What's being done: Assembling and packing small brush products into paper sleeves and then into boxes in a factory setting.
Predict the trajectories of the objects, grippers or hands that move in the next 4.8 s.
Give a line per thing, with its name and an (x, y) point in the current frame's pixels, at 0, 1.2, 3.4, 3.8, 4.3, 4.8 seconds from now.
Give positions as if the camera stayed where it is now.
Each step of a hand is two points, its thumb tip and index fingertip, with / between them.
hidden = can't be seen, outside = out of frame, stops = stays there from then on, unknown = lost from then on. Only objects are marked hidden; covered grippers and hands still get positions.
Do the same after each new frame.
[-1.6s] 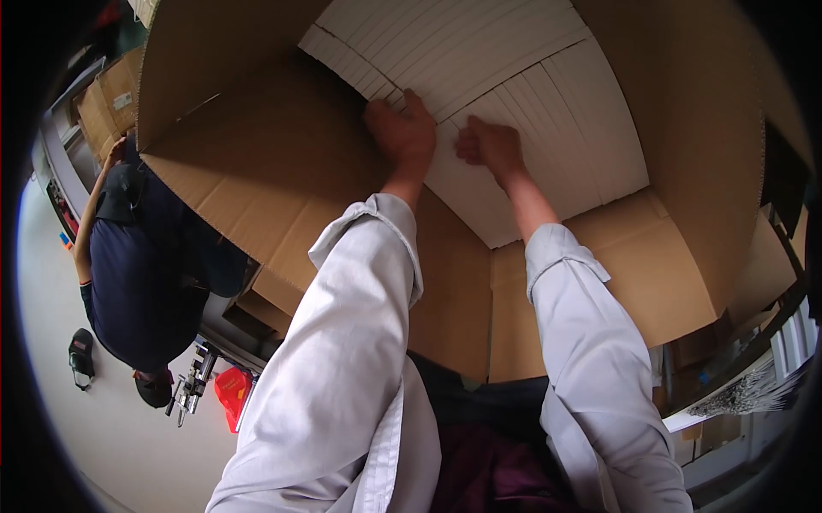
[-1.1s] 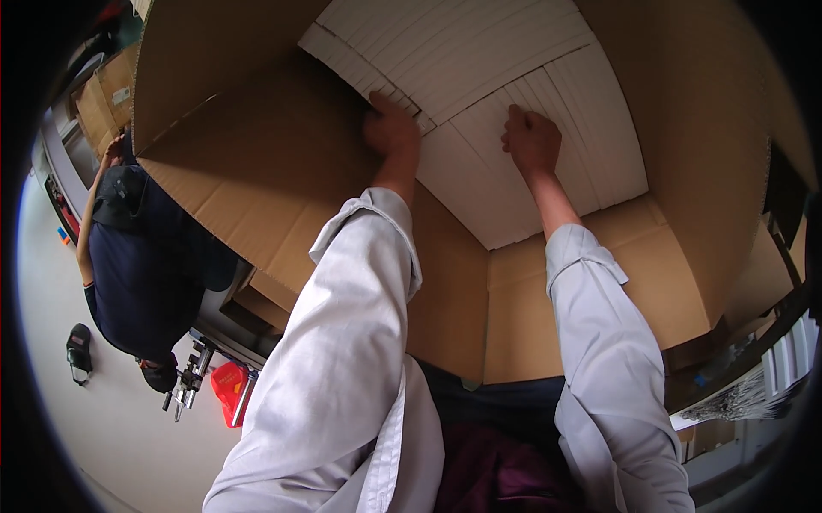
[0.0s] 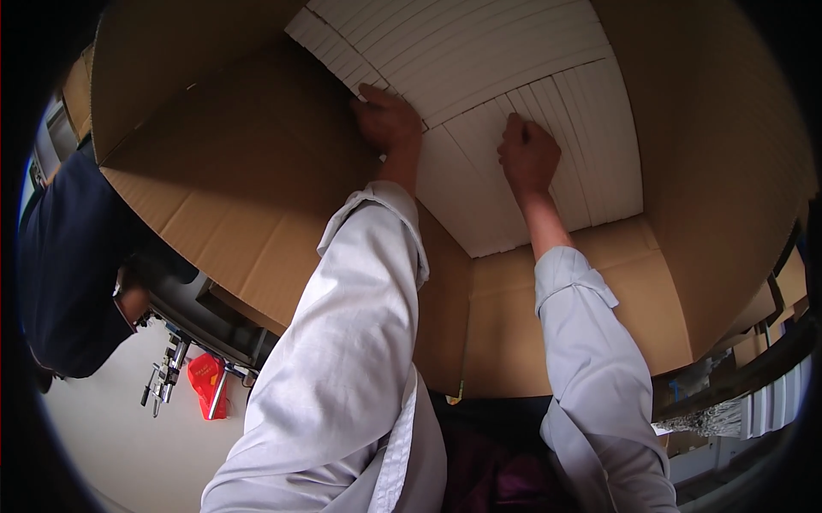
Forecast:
row of narrow white boxes: (347, 62) (351, 67) (369, 63) stops
left hand: (362, 82)/(368, 101) (417, 115)/(402, 118) (344, 77)/(377, 81) (366, 101)/(386, 116) (382, 98)/(374, 110) (381, 104)/(376, 111)
right hand: (513, 117)/(507, 139) (512, 115)/(504, 142) (414, 140)/(424, 143) (449, 95)/(455, 86) (440, 123)/(457, 115) (427, 118)/(454, 114)

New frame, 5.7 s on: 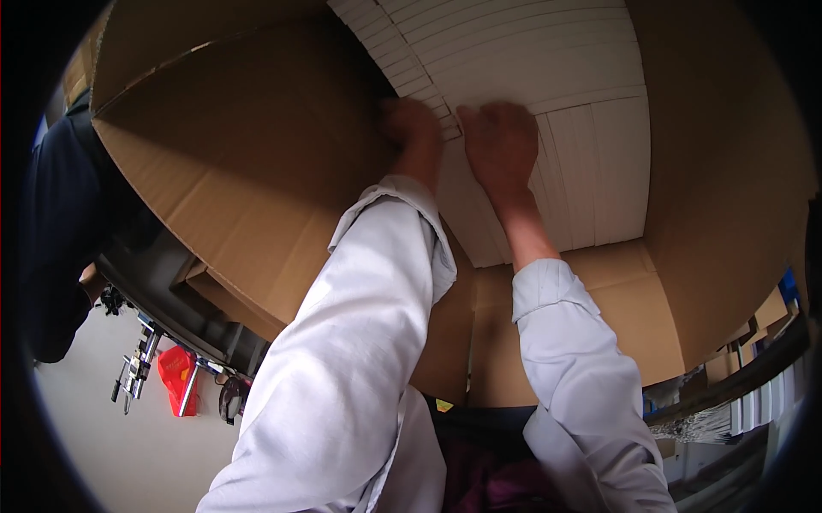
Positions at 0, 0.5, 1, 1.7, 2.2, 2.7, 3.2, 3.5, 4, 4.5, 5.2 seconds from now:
row of narrow white boxes: (399, 60) (357, 57) (401, 55) (393, 50) (378, 66) (394, 69) (425, 61) (391, 58) stops
left hand: (409, 117)/(389, 107) (397, 101)/(391, 100) (399, 99)/(395, 95) (382, 61)/(368, 68) (334, 8)/(345, 12) outside (398, 14)/(376, 28) (493, 93)/(462, 85) (688, 280)/(681, 248) (738, 391)/(726, 335) (744, 384)/(730, 356)
right hand: (455, 115)/(477, 110) (420, 73)/(422, 46) (440, 74)/(443, 50) (453, 83)/(456, 55) (531, 174)/(547, 155) (551, 182)/(563, 169) (559, 195)/(566, 183) (578, 214)/(582, 201) (627, 330)/(628, 317) (718, 404)/(722, 381) (751, 377)/(746, 350)

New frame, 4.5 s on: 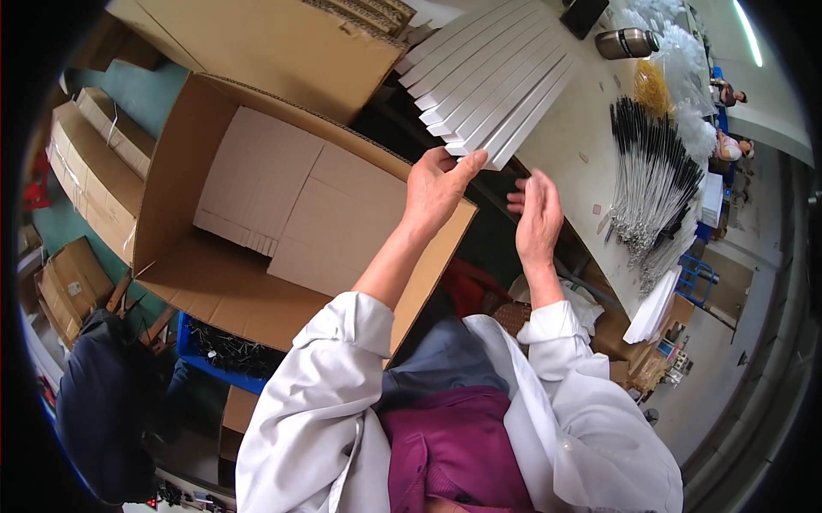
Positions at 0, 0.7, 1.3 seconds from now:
left hand: (481, 157)/(454, 159) (485, 147)/(473, 159) (470, 148)/(463, 166)
right hand: (529, 180)/(527, 171) (498, 138)/(506, 137) (510, 155)/(523, 149)

